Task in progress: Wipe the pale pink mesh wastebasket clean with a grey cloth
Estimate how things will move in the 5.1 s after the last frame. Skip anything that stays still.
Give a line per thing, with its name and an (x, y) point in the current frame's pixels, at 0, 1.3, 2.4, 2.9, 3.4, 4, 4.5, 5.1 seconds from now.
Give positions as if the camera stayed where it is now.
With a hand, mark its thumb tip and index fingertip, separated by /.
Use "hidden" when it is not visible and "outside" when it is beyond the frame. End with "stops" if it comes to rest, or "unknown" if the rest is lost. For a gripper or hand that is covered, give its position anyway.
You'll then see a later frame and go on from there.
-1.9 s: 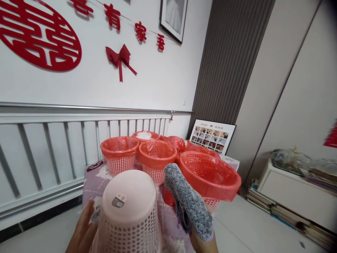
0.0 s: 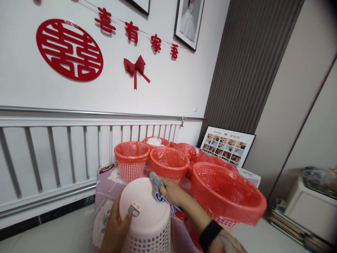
pale pink mesh wastebasket: (146, 218) hidden (142, 222) (147, 216) (150, 211) (152, 212) (150, 216) (148, 214)
grey cloth: (158, 188) (120, 195) (148, 188) (132, 210) (158, 223) (163, 222) (187, 196) (154, 178)
right hand: (160, 187)/(153, 178) (119, 199)/(116, 193) (152, 191)/(146, 180) (116, 223)/(117, 219) (164, 237)/(155, 230) (174, 240)/(161, 226) (190, 195)/(184, 186) (157, 176)/(155, 174)

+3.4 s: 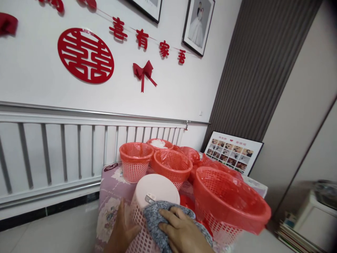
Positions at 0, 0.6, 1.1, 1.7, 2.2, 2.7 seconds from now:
grey cloth: (161, 221) (165, 221) (190, 199) (158, 178) (164, 201) (161, 185)
left hand: (137, 217)/(122, 199) (159, 178)/(156, 172) (151, 181)/(148, 178) (154, 181)/(151, 178) unknown
right hand: (166, 235)/(157, 228) (175, 240)/(163, 225) (192, 197)/(187, 188) (160, 177)/(159, 176) (167, 205)/(162, 197) (164, 184)/(163, 180)

